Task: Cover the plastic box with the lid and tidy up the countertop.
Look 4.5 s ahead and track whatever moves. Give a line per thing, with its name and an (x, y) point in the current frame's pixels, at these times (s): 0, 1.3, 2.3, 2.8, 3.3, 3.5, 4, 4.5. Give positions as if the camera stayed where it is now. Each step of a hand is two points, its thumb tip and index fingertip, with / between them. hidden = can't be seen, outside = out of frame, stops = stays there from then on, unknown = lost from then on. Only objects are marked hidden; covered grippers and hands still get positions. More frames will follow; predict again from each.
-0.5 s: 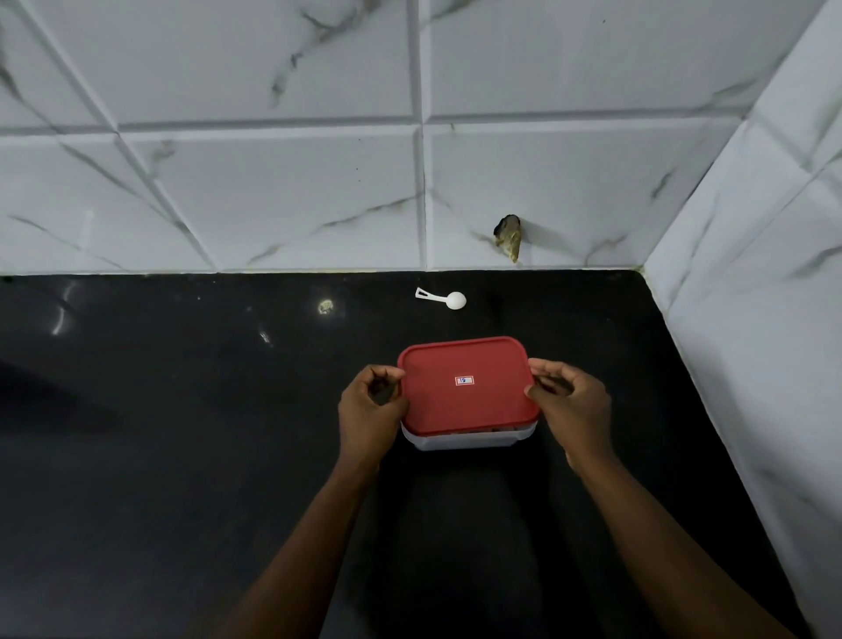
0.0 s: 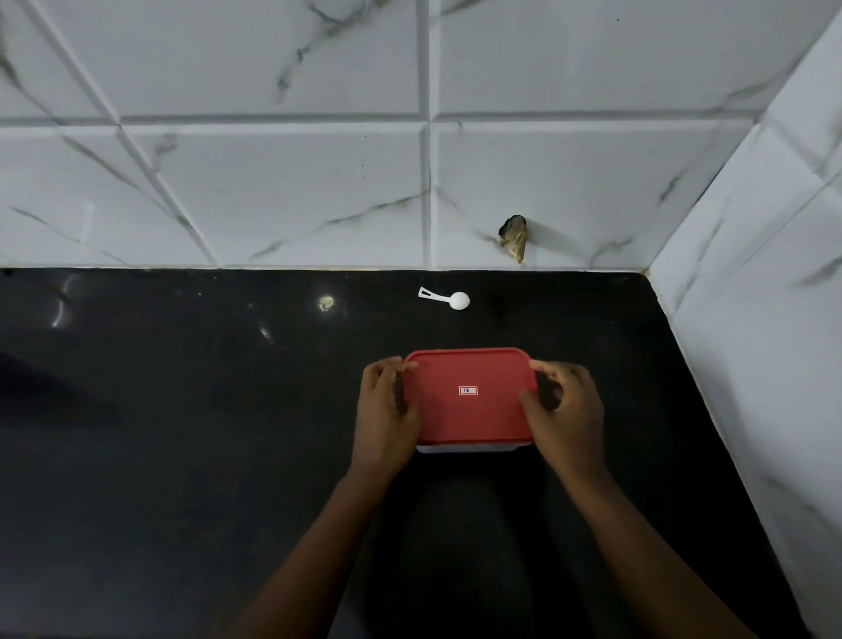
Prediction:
red plastic lid: (470, 395) (467, 396) (413, 430) (408, 431) (407, 433) (391, 416) (356, 331) (352, 283)
translucent plastic box: (471, 430) hidden (411, 454) (405, 453) (403, 456) (388, 439) (353, 357) (349, 308)
left hand: (411, 397)/(416, 367) (465, 394)/(429, 345) (365, 372)/(377, 391) (361, 373)/(374, 388) (339, 395)/(355, 381) (325, 383)/(338, 367) (302, 313)/(313, 303) (305, 270)/(313, 264)
right hand: (528, 392)/(533, 362) (468, 384)/(508, 336) (451, 375)/(439, 384) (445, 375)/(433, 382) (466, 392)/(450, 384) (443, 377)/(431, 368) (399, 300)/(387, 295) (391, 257)/(382, 256)

